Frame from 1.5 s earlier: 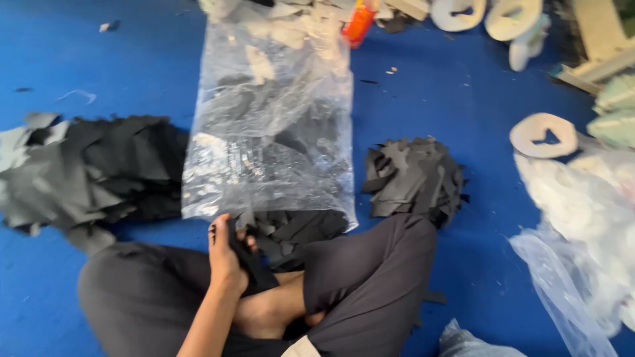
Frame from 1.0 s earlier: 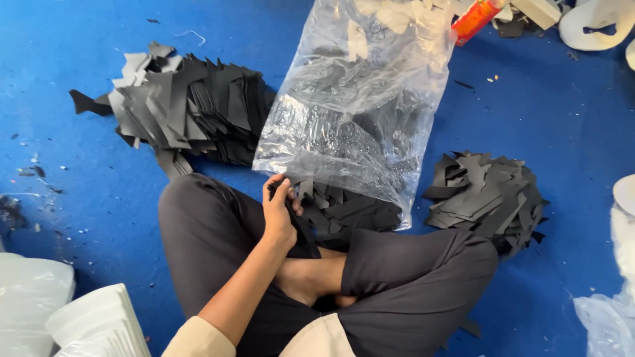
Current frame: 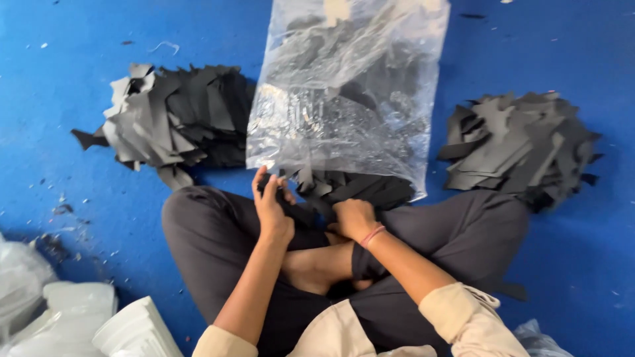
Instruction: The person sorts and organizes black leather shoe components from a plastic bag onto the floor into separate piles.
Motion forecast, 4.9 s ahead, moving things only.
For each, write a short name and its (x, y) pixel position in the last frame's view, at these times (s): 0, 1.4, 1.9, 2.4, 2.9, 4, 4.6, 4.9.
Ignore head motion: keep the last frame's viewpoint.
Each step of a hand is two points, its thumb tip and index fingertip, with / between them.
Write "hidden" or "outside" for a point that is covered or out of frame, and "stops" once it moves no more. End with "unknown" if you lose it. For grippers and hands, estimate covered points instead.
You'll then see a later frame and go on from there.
small stack of black leather pieces: (286, 200) (288, 200) (282, 207) (283, 205) (276, 208) (298, 211) (298, 201) (296, 201)
black leather piece: (325, 208) (312, 206) hidden hidden hidden hidden hidden hidden
left hand: (276, 178)/(268, 167) (263, 181)/(269, 165) (246, 182)/(262, 165) (241, 185)/(257, 167) (267, 190)/(261, 176) (290, 184)/(283, 168) (300, 187)/(302, 180) (292, 181)/(301, 176)
right hand: (329, 227)/(340, 217) (341, 198)/(330, 192) unknown

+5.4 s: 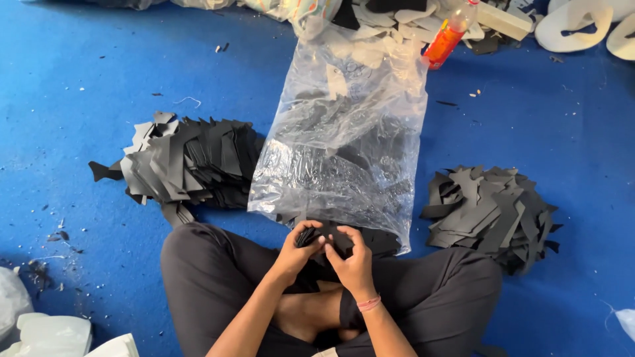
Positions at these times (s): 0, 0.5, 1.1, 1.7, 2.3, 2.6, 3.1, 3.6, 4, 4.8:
clear plastic bag of leather pieces: (345, 139) (345, 139) (345, 139) (345, 139) (345, 139) (345, 139) (345, 139) (343, 118) (347, 136) (347, 136)
small stack of black leather pieces: (308, 240) (301, 239) (310, 244) (304, 252) (283, 236) (285, 231) (306, 222) (293, 174) (273, 231) (260, 228)
black leather piece: (339, 244) (329, 238) (329, 263) (477, 223) hidden hidden hidden hidden hidden hidden
black leather piece: hidden hidden hidden hidden (324, 233) (439, 194) hidden hidden hidden hidden
left hand: (323, 240)/(320, 227) (317, 237)/(312, 225) (325, 241)/(328, 224) (303, 230)/(307, 215) (278, 218)/(269, 210) (287, 212)/(285, 209) (309, 211)/(307, 199) (306, 167)/(302, 150) (269, 193)/(276, 187) (252, 194)/(256, 190)
right hand: (328, 244)/(338, 227) (328, 250)/(335, 224) (329, 248)/(330, 244) (484, 203)/(492, 199) (326, 237)/(339, 220) (432, 197)/(440, 187) (348, 253)/(354, 227) (364, 218)/(366, 186) (359, 255)/(329, 221) (340, 265)/(327, 248)

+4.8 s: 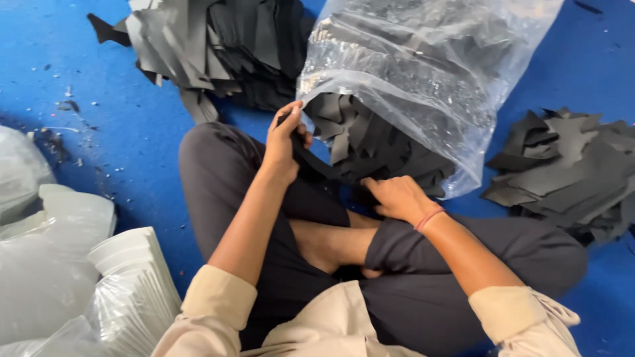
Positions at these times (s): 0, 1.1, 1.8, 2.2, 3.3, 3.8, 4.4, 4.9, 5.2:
small stack of black leather pieces: (302, 151) (343, 166) (338, 160) (340, 164) (340, 174) (323, 157) (313, 156) (312, 149) (333, 155)
black leather piece: (363, 194) (392, 178) (386, 171) (385, 181) (425, 196) (630, 196) stops
black leather piece: hidden hidden hidden hidden hidden hidden (354, 188) (370, 182) (358, 157)
left hand: (298, 108)/(302, 103) (361, 177)/(364, 153) (360, 170)/(357, 145) (363, 177)/(358, 148) (352, 183)/(361, 153) (322, 130)/(326, 125) (314, 122)/(322, 117) (329, 134)/(325, 123) (351, 163)/(348, 132)
right hand: (379, 203)/(369, 182) (356, 183)/(364, 172) (355, 185)/(363, 179) (357, 186)/(363, 179) (398, 193)/(391, 190) (562, 169)/(571, 171) (353, 198)/(362, 187) (370, 182)/(377, 180) (364, 196)/(364, 189)

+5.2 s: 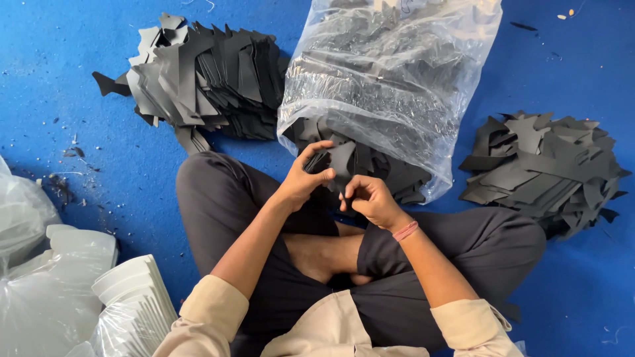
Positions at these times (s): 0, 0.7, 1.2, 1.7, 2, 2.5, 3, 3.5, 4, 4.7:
small stack of black leather pieces: (317, 167) (303, 161) (303, 171) (287, 152) (273, 154) (293, 160) (293, 160) (290, 163) (289, 161) (302, 165)
black leather piece: hidden (360, 162) (329, 162) hidden hidden hidden hidden hidden hidden hidden
black leather piece: hidden hidden hidden (333, 173) (322, 165) (306, 171) hidden hidden hidden hidden
black leather piece: hidden hidden hidden hidden hidden hidden (369, 182) (469, 148) (464, 144) (455, 137)
left hand: (335, 172)/(330, 145) (314, 146)/(317, 129) (309, 146)/(305, 140) (302, 141)/(295, 122) (272, 135)/(263, 122) (300, 142)/(294, 127) (297, 140)/(293, 131) (298, 143)/(292, 131) (300, 145)/(293, 132) (321, 159)/(320, 147)
right hand: (351, 202)/(350, 196) (349, 165)/(356, 154) (344, 185)/(341, 181) (330, 185)/(333, 171) (332, 180)/(336, 163) (327, 184)/(319, 171) (375, 175)/(376, 156) (490, 159)/(497, 149) (390, 191)/(383, 182) (381, 189)/(381, 176)

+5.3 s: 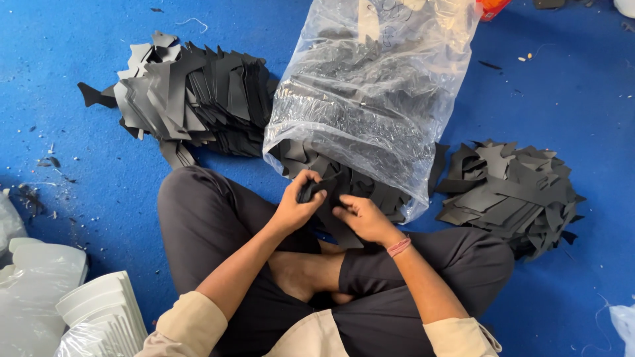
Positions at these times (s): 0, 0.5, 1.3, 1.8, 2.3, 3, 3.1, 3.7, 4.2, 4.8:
clear plastic bag of leather pieces: (373, 89) (373, 89) (373, 89) (373, 89) (373, 89) (370, 80) (365, 77) (370, 89) stops
small stack of black leather pieces: (310, 193) (296, 197) (295, 187) (313, 196) (309, 206) (299, 185) (298, 184) (319, 197) (319, 197) (330, 203)
black leather piece: (335, 210) (593, 149) hidden hidden hidden hidden hidden hidden hidden hidden
black leather piece: hidden hidden (361, 192) (333, 215) (501, 145) hidden hidden hidden hidden hidden
black leather piece: hidden hidden hidden hidden hidden hidden hidden (344, 209) (344, 213) (516, 175)
left hand: (328, 196)/(322, 186) (296, 180)/(295, 166) (311, 182)/(307, 172) (328, 197)/(329, 177) (313, 194)/(319, 173) (311, 176)/(307, 163) (313, 176)/(310, 164) (338, 206)/(337, 193) (337, 203)/(334, 187) (336, 215)/(348, 187)
right hand: (336, 215)/(335, 210) (548, 182)/(558, 167) (356, 195)/(374, 185) (333, 215)/(334, 198) (458, 146)/(472, 146) (383, 187)/(404, 182) (383, 186)/(404, 177) (346, 225)/(343, 212) (345, 218)/(341, 213) (507, 172)/(531, 165)

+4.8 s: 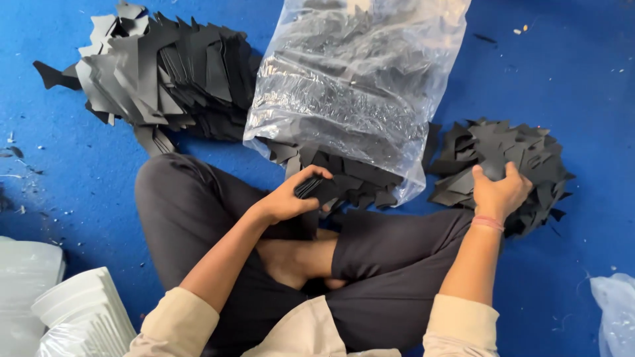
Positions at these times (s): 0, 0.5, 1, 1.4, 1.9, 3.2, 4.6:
clear plastic bag of leather pieces: (355, 71) (354, 66) (352, 74) (347, 72) (347, 72) (347, 72) (378, 76)
small stack of black leather pieces: (310, 194) (274, 173) (277, 164) (266, 162) (290, 186) (277, 187) hidden
black leather piece: hidden hidden hidden (311, 171) (313, 189) hidden hidden
left hand: (316, 206)/(328, 177) (283, 158)/(277, 144) (293, 158)/(291, 144) (284, 154)/(283, 143) (309, 192)/(308, 186) (287, 174)/(287, 167) (333, 210)/(328, 198)
right hand: (484, 160)/(506, 153) (350, 175)/(364, 149) (326, 157)/(338, 143) (313, 172)/(315, 154) (308, 202)/(312, 185) (472, 155)/(480, 161) outside

